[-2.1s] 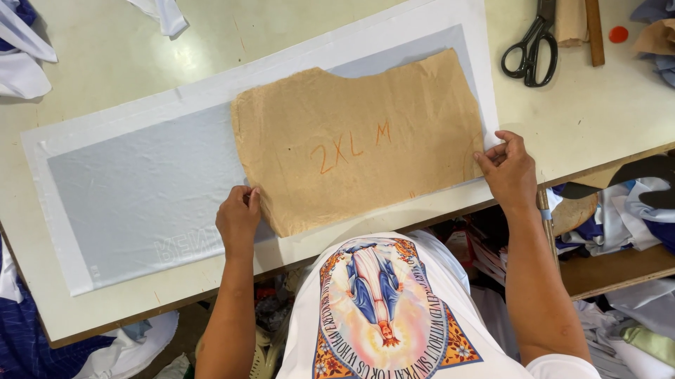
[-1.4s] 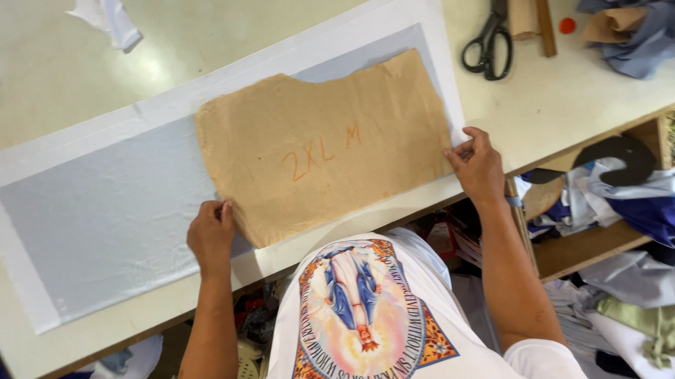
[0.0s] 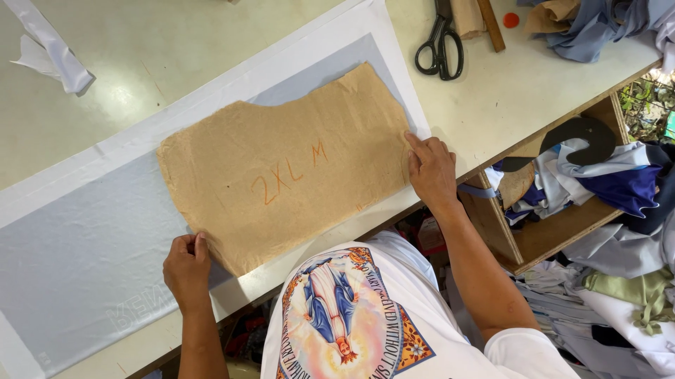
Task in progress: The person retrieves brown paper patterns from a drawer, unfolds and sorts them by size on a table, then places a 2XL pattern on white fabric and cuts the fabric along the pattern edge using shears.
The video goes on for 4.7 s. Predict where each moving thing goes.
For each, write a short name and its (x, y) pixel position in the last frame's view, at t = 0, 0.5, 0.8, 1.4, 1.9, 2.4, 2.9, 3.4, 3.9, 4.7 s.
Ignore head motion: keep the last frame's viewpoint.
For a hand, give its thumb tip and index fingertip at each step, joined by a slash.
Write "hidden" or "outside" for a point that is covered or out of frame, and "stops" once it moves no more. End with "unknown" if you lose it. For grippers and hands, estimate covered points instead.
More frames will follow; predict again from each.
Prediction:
left hand: (201, 237)/(199, 243) (203, 236)/(198, 242) (204, 236)/(201, 243) (201, 234)/(195, 240) (380, 184)/(383, 154) (382, 187)/(384, 155) (382, 187)/(384, 155) (381, 188)/(389, 161) (395, 192)/(407, 172) (396, 192)/(410, 173)
right hand: (414, 153)/(408, 140) (414, 156)/(405, 139) (414, 156)/(406, 139) (413, 156)/(406, 140) (406, 156)/(402, 140) (413, 151)/(414, 132) (410, 146)/(408, 141) (409, 146)/(413, 140) (406, 146)/(414, 140) (405, 142)/(406, 126)

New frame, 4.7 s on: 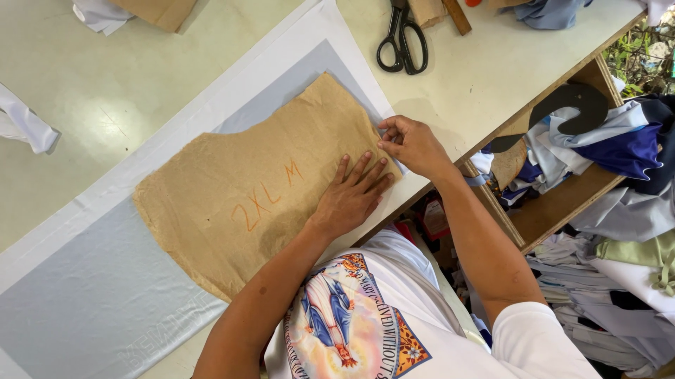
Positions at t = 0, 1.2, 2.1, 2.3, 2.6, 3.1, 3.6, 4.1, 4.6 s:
black tailor's shears: (401, 26) (401, 26) (401, 26) (401, 26) (401, 26) (401, 26) (401, 26) (401, 26) (402, 5)
left hand: (381, 198)/(392, 176) (380, 198)/(392, 177) (380, 199)/(393, 178) (380, 199)/(394, 178) (381, 199)/(394, 177) (381, 199)/(394, 175) (370, 190)/(377, 167) (373, 190)/(380, 166) (374, 186)/(381, 162)
right hand: (382, 146)/(381, 129) (386, 137)/(385, 119) (394, 151)/(392, 127) (396, 151)/(393, 125) (406, 151)/(398, 127) (394, 180)/(396, 144) (394, 181)/(397, 143) (418, 130)/(426, 101) (395, 53)/(407, 13)

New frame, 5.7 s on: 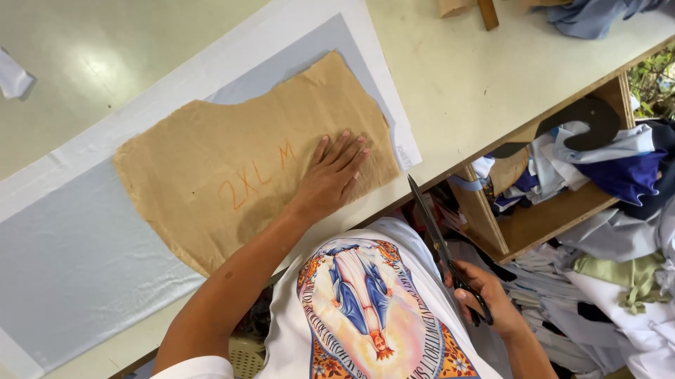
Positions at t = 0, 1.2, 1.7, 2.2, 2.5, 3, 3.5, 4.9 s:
black tailor's shears: (444, 253) (427, 233) (427, 233) (426, 230) (418, 224) (408, 215) (395, 207) (378, 192)
right hand: (456, 287)/(442, 266) (428, 267)/(428, 250) (425, 262)/(426, 254) (424, 262)/(426, 254) (415, 255)/(418, 249) (402, 249)/(406, 242) (384, 242)/(389, 237) (361, 215)/(363, 219)

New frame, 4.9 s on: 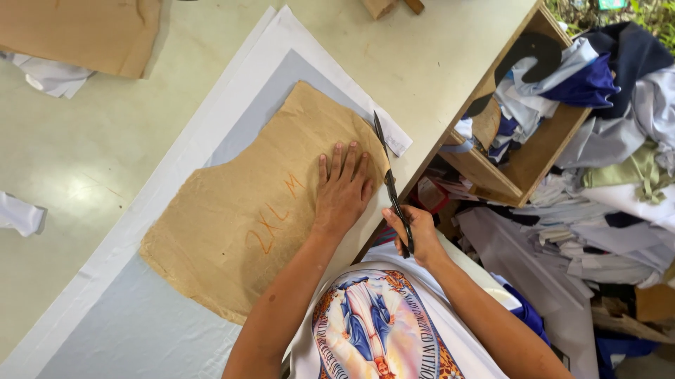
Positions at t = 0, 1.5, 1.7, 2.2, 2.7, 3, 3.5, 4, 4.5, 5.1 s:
black tailor's shears: (391, 184) (389, 44) (387, 47) (388, 46) (388, 46) (388, 46) (388, 46) (388, 46) (390, 46) (449, 136)
left hand: (370, 180)/(367, 154) (363, 137)/(353, 113) (363, 138)/(353, 112) (363, 137)/(356, 111) (362, 138)/(354, 113) (361, 139)/(350, 113) (325, 116)/(316, 94) (368, 138)/(351, 111) (369, 139)/(351, 113) (367, 135)/(338, 110)
right hand: (385, 212)/(387, 215) (411, 85)/(404, 53) (415, 86)/(400, 59) (366, 126)/(372, 121) (374, 133)/(364, 115) (380, 151)/(362, 126) (383, 153)/(364, 129) (392, 153)/(370, 119) (421, 91)/(413, 51) (487, 168)/(471, 165)

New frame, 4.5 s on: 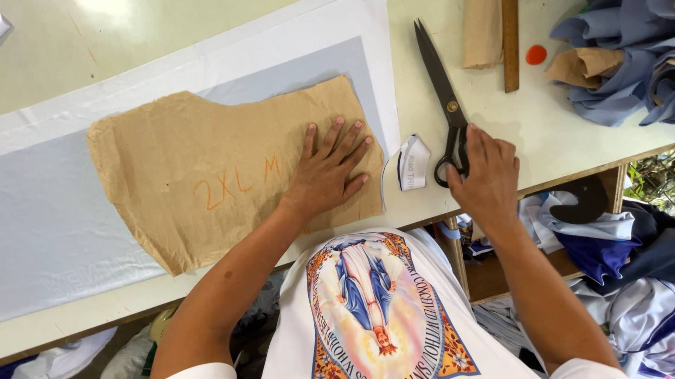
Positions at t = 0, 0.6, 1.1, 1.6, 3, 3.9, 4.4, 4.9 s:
black tailor's shears: (452, 109) (433, 240) (411, 217) (410, 204) (393, 166) (378, 128) (372, 109) (360, 79)
left hand: (369, 177)/(371, 141) (368, 174)/(360, 131) (367, 176)/(362, 131) (367, 175)/(361, 129) stops
right hand: (450, 166)/(472, 127) (444, 287)/(437, 267) (409, 260)/(413, 234) (407, 245)/(411, 228) (393, 211)/(397, 202) (374, 172)/(383, 165) (371, 153)/(377, 152) (356, 121)/(366, 128)

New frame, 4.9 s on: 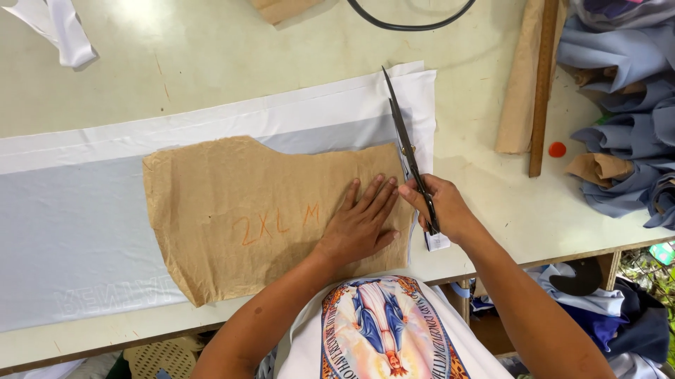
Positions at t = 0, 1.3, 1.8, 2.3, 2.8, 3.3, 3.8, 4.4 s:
black tailor's shears: (408, 153) (484, 130) stops
left hand: (395, 231)/(398, 190) (392, 228)/(397, 191) (346, 210)/(343, 177) (183, 212)/(150, 193) (13, 286)/outside (97, 250)/(101, 250) (330, 231)/(332, 223) (246, 198)/(223, 181)
right hand: (401, 188)/(405, 193) (459, 180)/(458, 166) (384, 194)/(386, 162) (387, 198)/(388, 166) (386, 199)/(387, 173) (391, 200)/(392, 167) (388, 195)/(390, 163) (388, 194)/(390, 162)

